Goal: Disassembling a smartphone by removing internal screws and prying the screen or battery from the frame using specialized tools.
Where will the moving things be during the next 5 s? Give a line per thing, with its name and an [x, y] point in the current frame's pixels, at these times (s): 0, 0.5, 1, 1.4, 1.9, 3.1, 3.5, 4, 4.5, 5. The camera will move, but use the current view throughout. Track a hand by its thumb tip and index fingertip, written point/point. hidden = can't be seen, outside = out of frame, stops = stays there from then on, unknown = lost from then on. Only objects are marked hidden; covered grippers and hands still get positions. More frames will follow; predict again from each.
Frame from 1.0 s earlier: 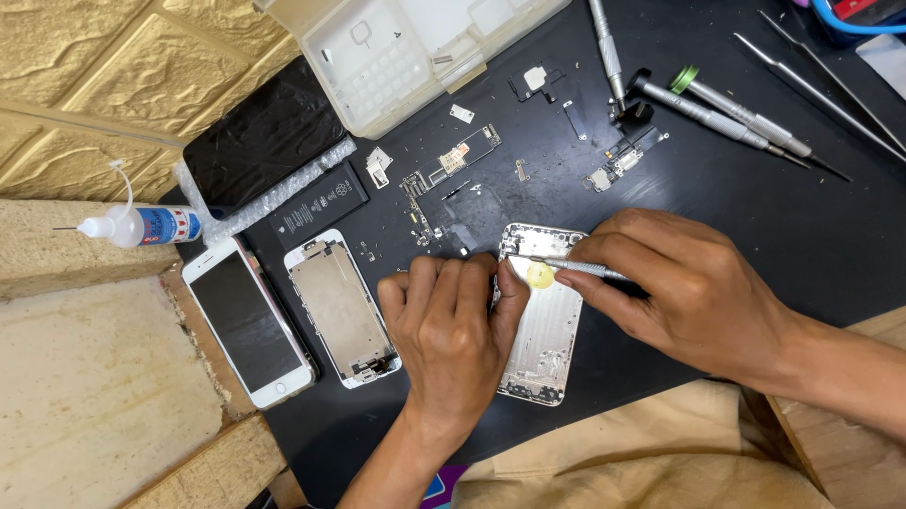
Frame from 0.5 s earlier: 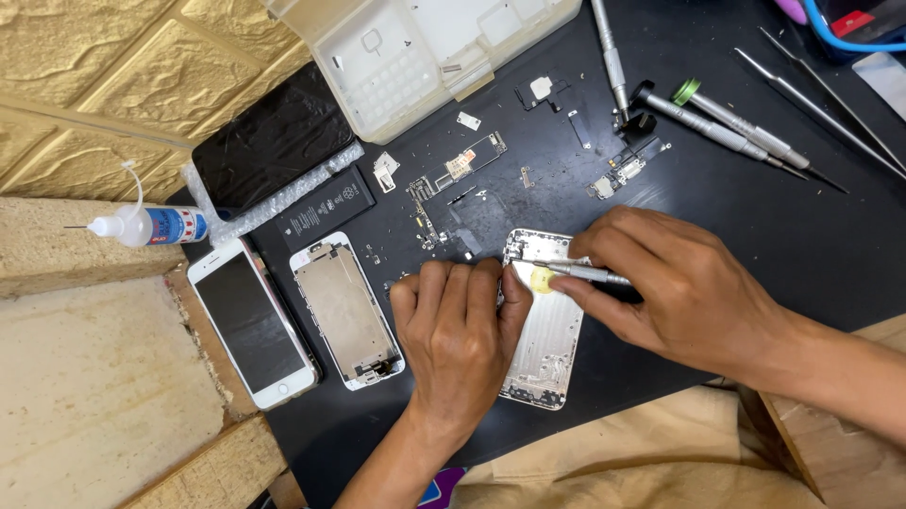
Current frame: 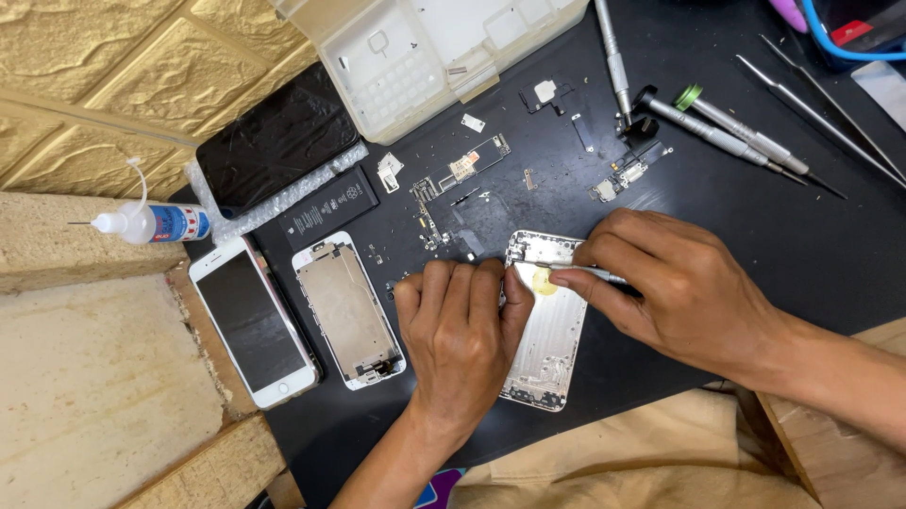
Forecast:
silver precision screwdriver: [596, 274] [598, 275] [598, 276] [601, 276] [600, 275] [603, 279] [616, 271] [618, 206] [435, 61] [430, 63]
left hand: [509, 265]/[496, 278] [507, 264]/[496, 277] [501, 264]/[495, 281] [501, 264]/[494, 281] [498, 264]/[493, 287] [506, 266]/[491, 284] [511, 272]/[487, 282] [510, 283]/[486, 298] [514, 283]/[482, 310] [512, 281]/[484, 306]
right hand: [554, 281]/[581, 269] [555, 278]/[583, 267] [554, 284]/[582, 269] [556, 279]/[582, 271] [553, 280]/[583, 273] [560, 287]/[582, 270] [569, 278]/[592, 262] [576, 220]/[590, 200] [393, 87]/[403, 65] [386, 82]/[401, 67]

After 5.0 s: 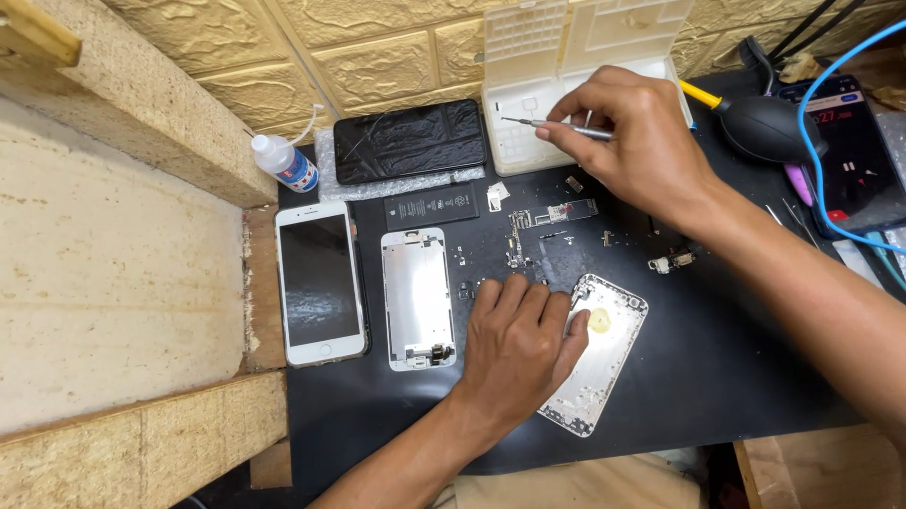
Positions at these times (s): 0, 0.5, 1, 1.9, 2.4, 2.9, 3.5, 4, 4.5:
silver precision screwdriver: [578, 130] [648, 226] [660, 290] [663, 308] [672, 291] [679, 287] [674, 301] [669, 314] [665, 313]
left hand: [586, 307]/[555, 321] [583, 305]/[556, 316] [580, 286]/[567, 265] [577, 288]/[574, 286] [580, 288]/[575, 290] [581, 291]/[576, 290] [583, 290]/[578, 291] [587, 291]/[587, 289] [589, 293]/[590, 288]
right hand: [538, 130]/[553, 125] [638, 220]/[636, 223] [637, 283]/[639, 281] [634, 312]/[638, 299] [648, 288]/[653, 277] [655, 290]/[651, 274] [662, 314]/[617, 261] [652, 323]/[633, 301] [645, 323]/[627, 299]

